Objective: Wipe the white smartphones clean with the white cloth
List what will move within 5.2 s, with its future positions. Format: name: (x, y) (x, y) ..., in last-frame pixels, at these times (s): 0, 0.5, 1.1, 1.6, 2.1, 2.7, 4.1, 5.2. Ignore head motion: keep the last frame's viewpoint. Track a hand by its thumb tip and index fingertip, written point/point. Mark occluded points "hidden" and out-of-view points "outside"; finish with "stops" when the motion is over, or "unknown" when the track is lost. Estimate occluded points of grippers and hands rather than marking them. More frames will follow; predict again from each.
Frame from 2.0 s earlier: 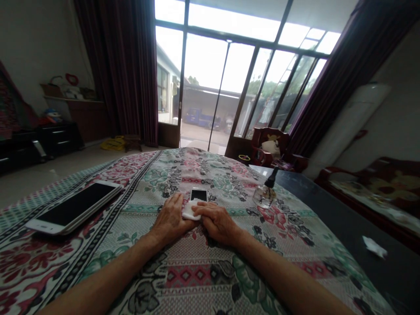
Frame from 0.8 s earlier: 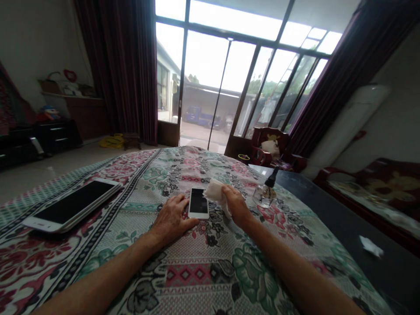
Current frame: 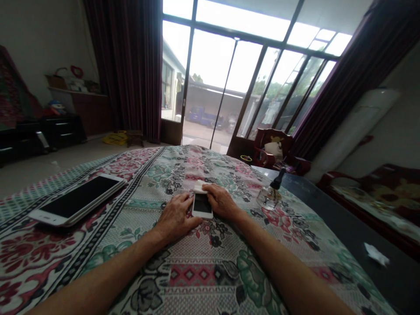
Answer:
white cloth: (200, 186) (206, 196) (205, 209) (212, 176) (204, 187) (207, 188) (188, 196) (213, 198)
left hand: (199, 218)/(200, 203) (200, 218)/(200, 205) (197, 218)/(200, 206) (197, 220)/(201, 202) (199, 218)/(202, 204) (203, 215)/(196, 198) (190, 212)/(189, 199) (189, 212)/(189, 201)
right hand: (209, 195)/(201, 192) (213, 203)/(206, 204) (214, 218)/(207, 222) (217, 181)/(212, 179) (212, 195)/(201, 196) (213, 194)/(206, 193) (198, 202)/(185, 197) (225, 199)/(215, 206)

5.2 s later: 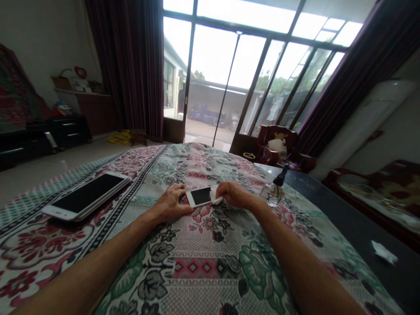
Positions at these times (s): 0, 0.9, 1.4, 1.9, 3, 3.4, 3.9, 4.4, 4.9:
white cloth: (215, 195) (199, 189) (197, 197) (212, 197) (213, 187) (216, 193) (224, 189) (227, 185) (216, 194)
right hand: (227, 196)/(217, 202) (206, 195)/(195, 195) (209, 203)/(200, 209) (223, 199)/(209, 202) (219, 196)/(211, 199) (225, 194)/(210, 197) (225, 187)/(212, 184) (227, 181)/(218, 175) (220, 190)/(210, 186)

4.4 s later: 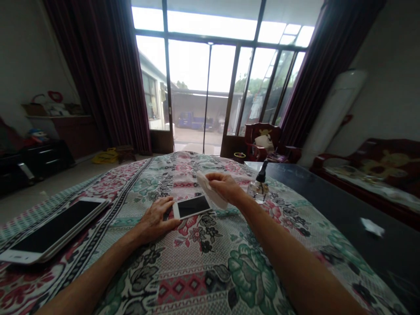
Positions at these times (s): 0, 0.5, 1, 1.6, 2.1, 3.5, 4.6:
white cloth: (210, 190) (200, 202) (192, 198) (178, 202) (202, 192) (193, 191) (197, 194)
right hand: (210, 186)/(200, 181) (204, 196)/(193, 194) (196, 205)/(192, 198) (180, 212)/(177, 204) (205, 196)/(201, 195) (195, 195)/(192, 198) (197, 203)/(191, 205)

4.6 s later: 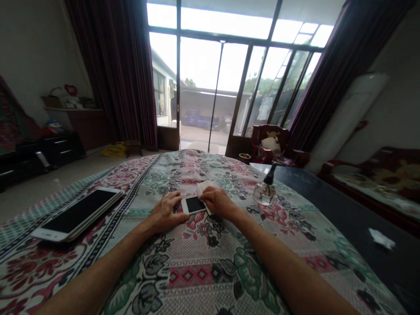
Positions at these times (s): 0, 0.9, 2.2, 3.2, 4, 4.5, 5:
white cloth: (205, 192) (192, 191) (190, 193) (217, 190) (192, 193) (216, 189) (193, 196)
right hand: (205, 200)/(198, 202) (192, 204)/(182, 204) (190, 210)/(181, 209) (214, 199)/(206, 198) (192, 210)/(183, 201) (213, 200)/(207, 191) (194, 211)/(185, 206)

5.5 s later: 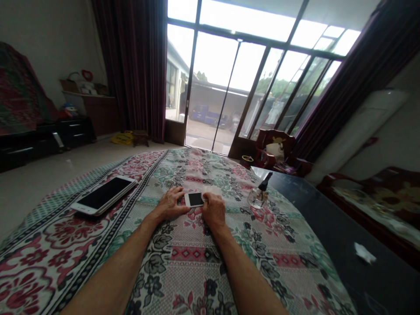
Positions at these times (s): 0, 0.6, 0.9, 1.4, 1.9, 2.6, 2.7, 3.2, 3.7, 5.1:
white cloth: (211, 192) (212, 192) (212, 192) (207, 193) (199, 193) (207, 190) (199, 190) (217, 189) (196, 190) (203, 191)
right hand: (208, 201)/(202, 196) (211, 201)/(205, 196) (209, 202)/(203, 198) (205, 203)/(200, 200) (196, 205)/(190, 201) (201, 202)/(196, 194) (193, 205)/(189, 197) (213, 198)/(209, 190) (192, 204)/(187, 198) (196, 205)/(194, 194)

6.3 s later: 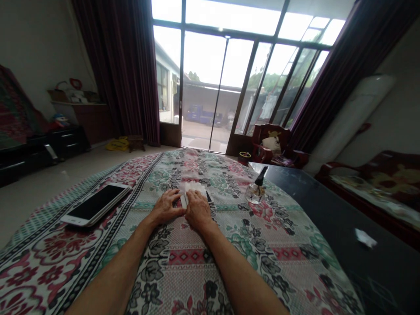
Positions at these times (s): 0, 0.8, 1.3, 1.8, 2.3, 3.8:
white cloth: (195, 189) (191, 190) (210, 188) (196, 191) (188, 190) (197, 191)
right hand: (190, 203)/(186, 192) (186, 209)/(181, 198) (206, 198)/(202, 192) (191, 208)/(186, 199) (185, 206)/(181, 198) (189, 208)/(187, 196)

